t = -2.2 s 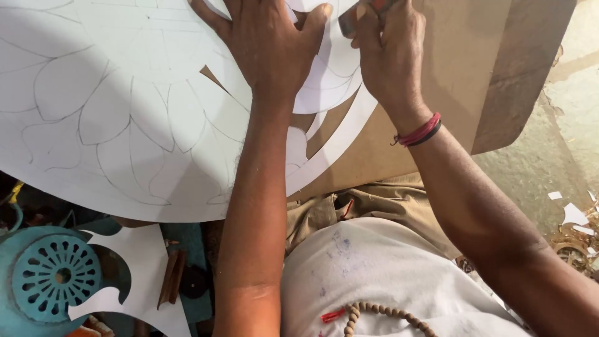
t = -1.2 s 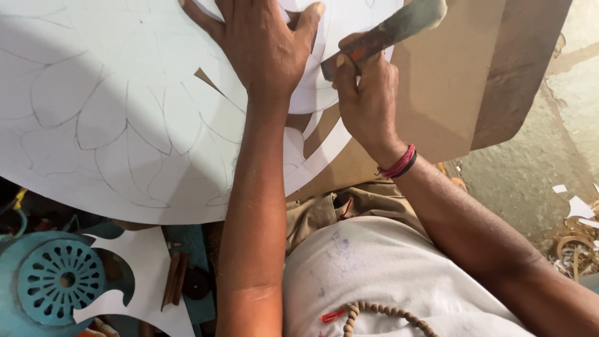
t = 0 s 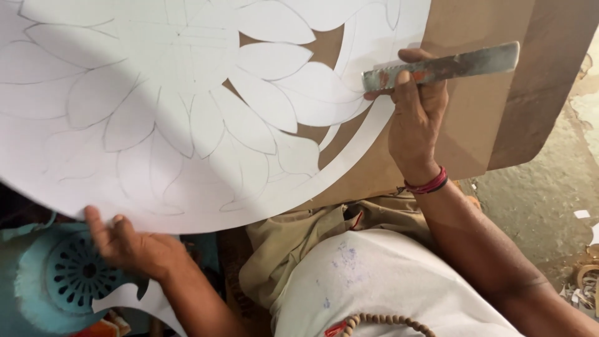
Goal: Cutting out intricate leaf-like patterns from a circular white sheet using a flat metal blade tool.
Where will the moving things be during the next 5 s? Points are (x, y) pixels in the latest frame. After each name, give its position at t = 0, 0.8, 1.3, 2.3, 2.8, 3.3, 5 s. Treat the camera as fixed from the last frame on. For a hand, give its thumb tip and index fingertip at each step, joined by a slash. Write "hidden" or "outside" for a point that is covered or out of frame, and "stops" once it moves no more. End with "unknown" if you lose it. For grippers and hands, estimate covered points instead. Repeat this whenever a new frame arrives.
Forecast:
circular white sheet with leaf pattern: (201, 84) (205, 33) (213, 51) (244, 51) (243, 55) (246, 56) hidden
flat metal blade tool: (442, 68) (429, 34) (349, 8) (303, 21) (306, 27) (309, 31) hidden
left hand: (125, 216)/(94, 204) (156, 23)/outside (295, 67)/(251, 2) (284, 61)/(236, 7) (287, 64)/(234, 3) (292, 66)/(238, 7) unknown
right hand: (406, 74)/(403, 60) (382, 45)/(378, 35) (341, 11)/(335, 10) (321, 5)/(319, 30) (318, 21)/(308, 35) (311, 29)/(317, 38) unknown

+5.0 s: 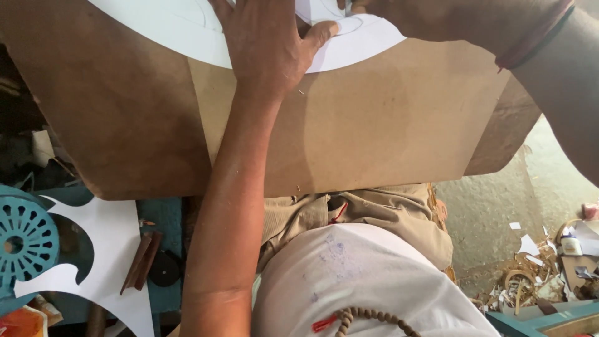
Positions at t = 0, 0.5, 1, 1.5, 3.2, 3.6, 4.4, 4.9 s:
circular white sheet with leaf pattern: hidden hidden (235, 18) outside outside outside outside outside
flat metal blade tool: hidden hidden (378, 20) outside outside outside outside outside

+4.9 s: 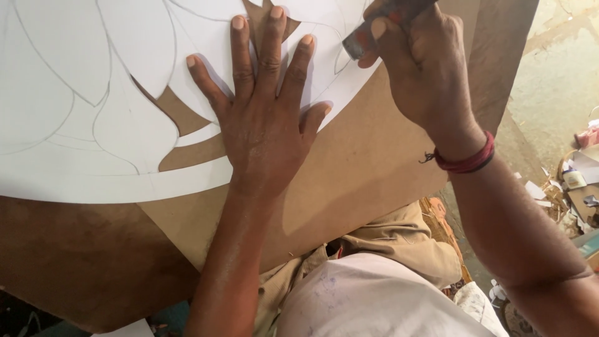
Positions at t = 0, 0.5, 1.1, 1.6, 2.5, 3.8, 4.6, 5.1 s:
circular white sheet with leaf pattern: (150, 84) (157, 81) (163, 88) (158, 91) (161, 58) (364, 62) (386, 91) (377, 107)
flat metal blade tool: (388, 21) (416, 34) (410, 50) (403, 57) (516, 64) (401, 179) (275, 35) (235, 75)
left hand: (334, 104)/(310, 44) (331, 106)/(311, 43) (331, 109)/(310, 45) (338, 105)/(312, 41) (331, 143)/(300, 72) (247, 157)/(168, 75) (229, 124)/(160, 31) (229, 123)/(181, 79)
right hand: (389, 23)/(377, 22) (386, 45)/(380, 31) (384, 56)/(372, 53) (375, 68)/(362, 66) (452, 59)/(453, 54) (374, 193)/(357, 187) (242, 69)/(235, 63) (229, 78)/(235, 83)

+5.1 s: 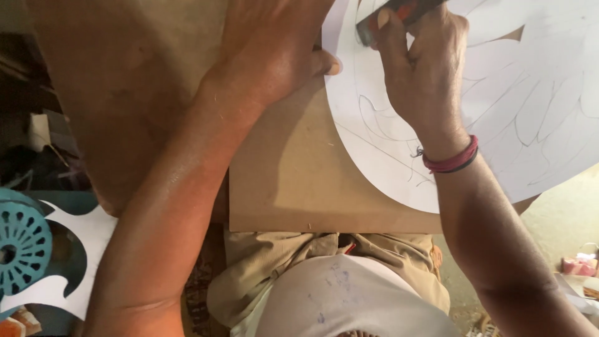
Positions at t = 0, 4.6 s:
circular white sheet with leaf pattern: (482, 98) (470, 107)
flat metal blade tool: (398, 13) (406, 33)
left hand: (338, 65)/(329, 6) (358, 71)/(348, 24)
right hand: (391, 13)/(392, 21) (415, 37)/(393, 50)

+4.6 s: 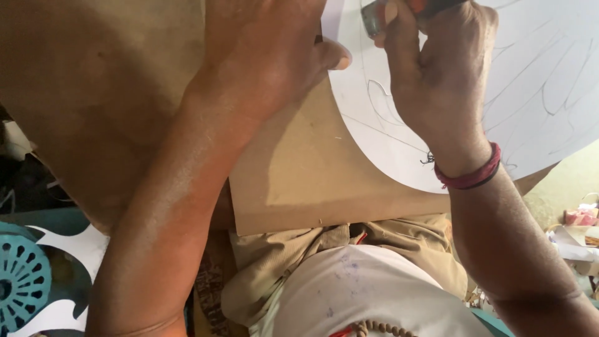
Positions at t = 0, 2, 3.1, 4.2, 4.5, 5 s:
circular white sheet with leaf pattern: (482, 89) hidden (488, 74) (479, 83) (483, 82) (486, 82)
flat metal blade tool: (402, 9) (433, 67) (543, 26) (554, 20) (522, 32) (553, 5)
right hand: (413, 14)/(388, 31) (383, 101)/(391, 107) (453, 51)/(442, 41) (496, 41)/(488, 39) (463, 45)/(467, 32) (492, 18)/(480, 15)

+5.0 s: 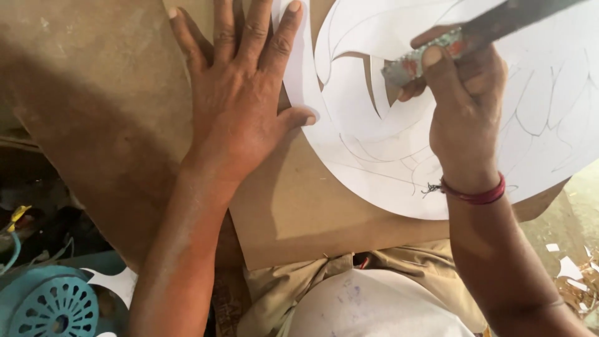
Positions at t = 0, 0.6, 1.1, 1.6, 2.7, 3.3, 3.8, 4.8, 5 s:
circular white sheet with leaf pattern: (454, 98) (460, 97) (478, 97) (495, 85) (485, 88) (491, 91) (491, 93) (479, 100) (482, 99)
flat metal blade tool: (482, 33) (504, 80) (532, 74) (471, 102) (508, 84) (500, 89) (501, 91) (519, 100) (520, 102)
small white paper cutout: (348, 95) (348, 95) (348, 95) (348, 95) (358, 92) (357, 78) (360, 78) (371, 59) (355, 76)
left hand: (314, 119)/(299, 7) (350, 169)/(300, 110) (326, 158)/(333, 140) (326, 138)/(347, 131) (365, 127)/(345, 93) (365, 107)/(342, 62) (350, 94)/(334, 50) (356, 72)/(347, 57) (328, 87)/(328, 67)
right hand: (431, 50)/(421, 48) (441, 85)/(436, 86) (473, 83)/(469, 89) (398, 116)/(402, 106) (442, 88)/(430, 78) (436, 91)/(432, 75) (434, 92)/(430, 77) (444, 107)/(443, 86) (447, 112)/(447, 92)

